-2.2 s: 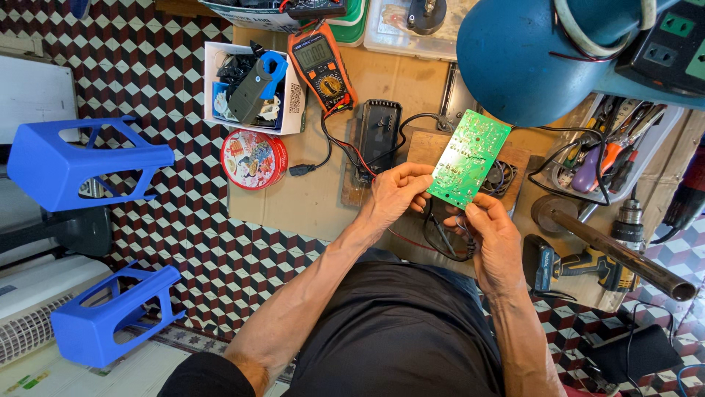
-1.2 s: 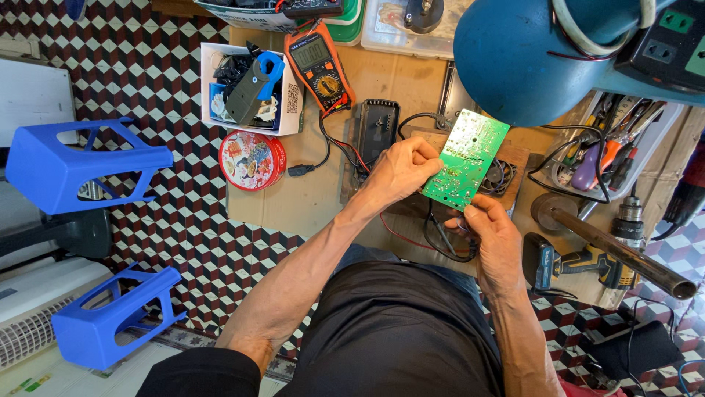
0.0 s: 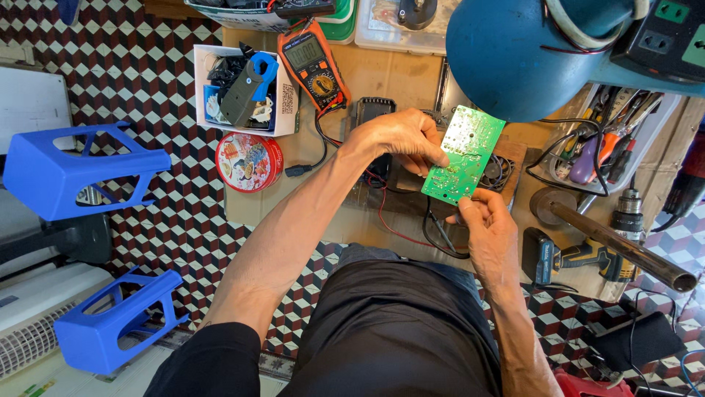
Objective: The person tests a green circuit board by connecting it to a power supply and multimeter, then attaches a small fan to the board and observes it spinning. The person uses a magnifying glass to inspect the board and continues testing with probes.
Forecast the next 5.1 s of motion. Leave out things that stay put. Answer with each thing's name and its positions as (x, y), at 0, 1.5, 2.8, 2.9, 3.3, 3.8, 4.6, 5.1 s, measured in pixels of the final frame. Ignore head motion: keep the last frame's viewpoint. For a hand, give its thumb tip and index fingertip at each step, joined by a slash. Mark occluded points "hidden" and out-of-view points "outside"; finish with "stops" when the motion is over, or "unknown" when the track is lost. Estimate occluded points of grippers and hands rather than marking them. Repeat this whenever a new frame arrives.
green and yellow circuit board: (464, 156) (448, 141) stops
left hand: (445, 163)/(432, 152) (419, 159)/(415, 144) (428, 188)/(441, 190) stops
right hand: (468, 200)/(463, 194) (453, 191)/(447, 178) (455, 192)/(452, 183) (456, 191)/(453, 183) (456, 192)/(454, 183) (458, 190)/(455, 182) (456, 189)/(451, 183) (452, 191)/(448, 186)

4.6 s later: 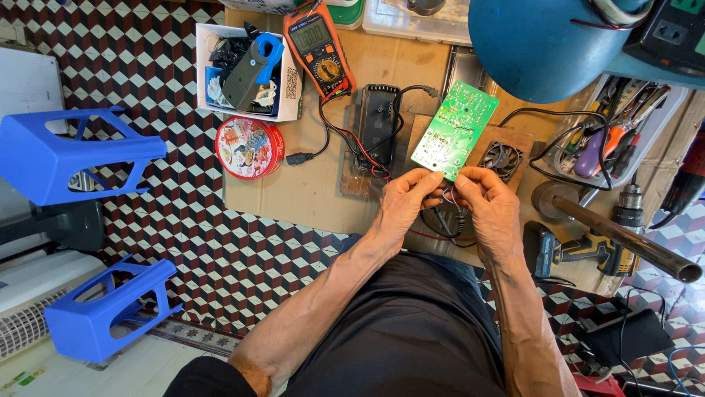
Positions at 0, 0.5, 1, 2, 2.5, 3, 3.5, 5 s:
green and yellow circuit board: (455, 131) (456, 133) (453, 133) (453, 133) (452, 134) (453, 132) (463, 120) (474, 129)
left hand: (436, 174)/(446, 180) (433, 175)/(443, 179) (435, 189)/(435, 176) (417, 173)/(423, 172) (410, 169)/(414, 166) (416, 166)/(420, 164) (445, 158)/(447, 146) (427, 104)/(417, 84)
right hand: (462, 178)/(456, 173) (458, 181)/(453, 176) (452, 179)/(448, 174) (449, 180)/(445, 174) (446, 182)/(443, 176) (452, 183)/(469, 166) (456, 166)/(466, 135) (513, 163)/(502, 142)

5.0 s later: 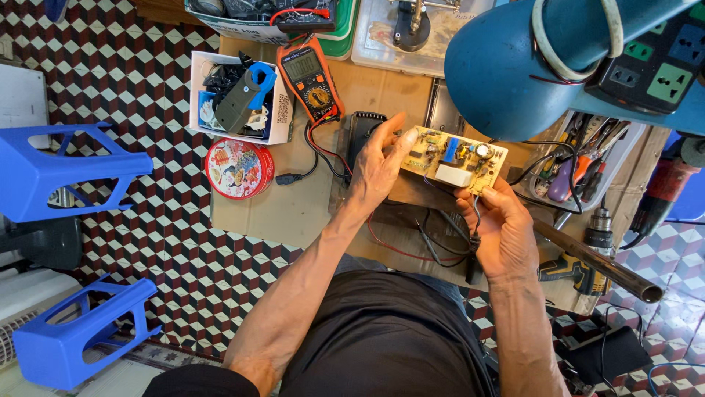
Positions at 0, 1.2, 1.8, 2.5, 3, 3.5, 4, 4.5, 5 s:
green and yellow circuit board: (454, 159) (441, 151) (442, 153) (441, 154) (441, 155) (442, 155) (442, 155) (408, 167) (409, 170)
left hand: (411, 135)/(401, 115) (392, 149)/(391, 136) (390, 153)/(392, 138) (393, 158)/(394, 142) (390, 155)/(392, 140) (389, 154)/(393, 139) (390, 153)/(393, 139) (371, 172)/(373, 154) (278, 17)/outside
right hand: (490, 191)/(480, 171) (491, 158)/(468, 150) (482, 163)/(470, 155) (482, 165)/(470, 157) (493, 170)/(470, 158) (492, 172)/(470, 159) (489, 174)/(470, 158) (449, 189)/(446, 174) (462, 203)/(470, 191)

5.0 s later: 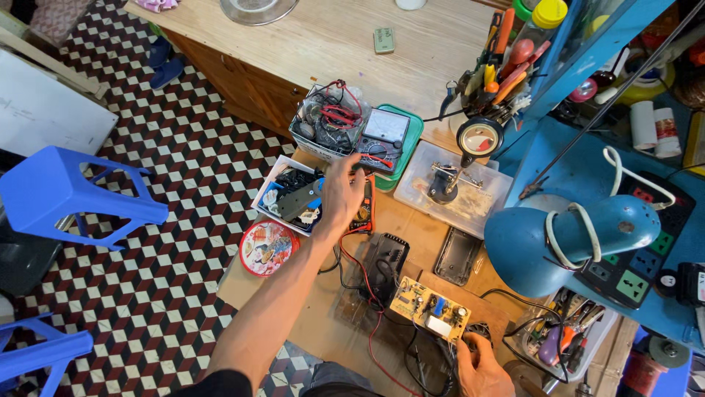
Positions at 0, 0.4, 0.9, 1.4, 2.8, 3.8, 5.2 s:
black analog multimeter: (381, 140) (387, 137) (336, 12) hidden (253, 247) (313, 280) (314, 283)
red test probe: hidden hidden hidden hidden (333, 372) hidden outside
left hand: (360, 170)/(357, 154) (411, 158)/(365, 118) (353, 40)/(308, 16) unknown
right hand: (460, 352)/(467, 343) (479, 372)/(487, 362) (481, 366)/(488, 352) (290, 290)/(372, 206) outside/(363, 391) outside outside

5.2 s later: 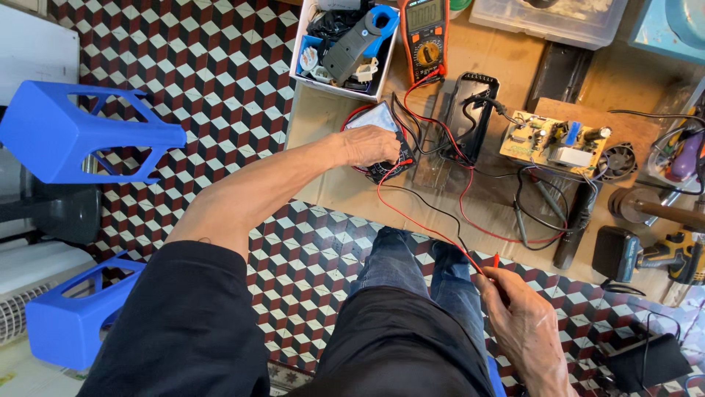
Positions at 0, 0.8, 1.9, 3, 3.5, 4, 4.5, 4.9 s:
red test probe: (495, 266) (484, 263) (506, 202) (495, 217) (615, 190) (553, 176) (560, 177) (561, 175)
black test probe: hidden hidden (485, 259) (444, 211) (544, 181) (543, 172) stops
left hand: (390, 161)/(389, 163) (388, 161)/(389, 162) (490, 272)/(486, 280) (454, 218)/(452, 201) (545, 192)/(539, 178) (539, 177)/(532, 168) stops
right hand: (483, 283)/(485, 273) (472, 284)/(475, 271) (534, 204)/(507, 198) (502, 229)/(496, 216) (619, 202)/(610, 185) (559, 180)/(547, 169) (567, 180)/(550, 169) (565, 180)/(549, 167)

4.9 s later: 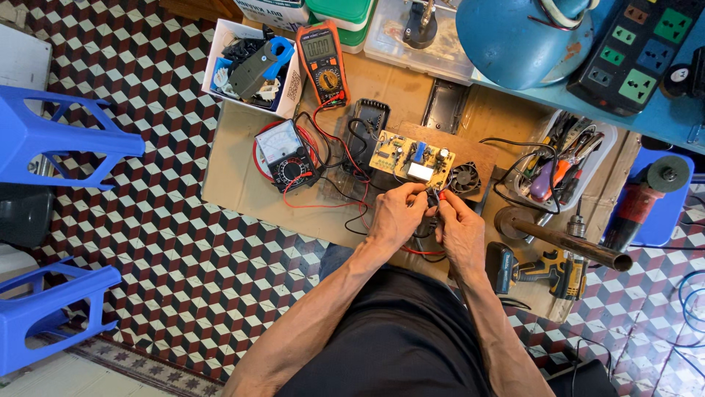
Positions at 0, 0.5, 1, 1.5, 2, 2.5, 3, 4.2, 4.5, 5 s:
red test probe: (442, 196) (441, 196) (435, 192) (435, 191) (434, 196) (434, 196) (436, 195) (435, 202) (422, 230) (377, 218)
black test probe: (426, 193) (428, 194) (421, 189) (421, 187) (420, 191) (421, 191) (419, 192) (411, 188) (400, 228) hidden
left hand: (422, 195)/(423, 187) (423, 194)/(426, 184) (419, 190)/(423, 181) (418, 188)/(421, 179) (417, 194)/(417, 184) (416, 194)/(417, 183) (416, 193)/(415, 188) (411, 195)/(410, 181) (388, 227)/(390, 218) (362, 216)/(359, 197)
right hand: (443, 201)/(435, 189) (443, 201)/(436, 188) (437, 196)/(436, 182) (436, 196)/(433, 182) (433, 199)/(427, 185) (435, 199)/(428, 186) (438, 200)/(432, 188) (440, 204)/(434, 194) (419, 234)/(417, 225) (381, 226)/(386, 206)

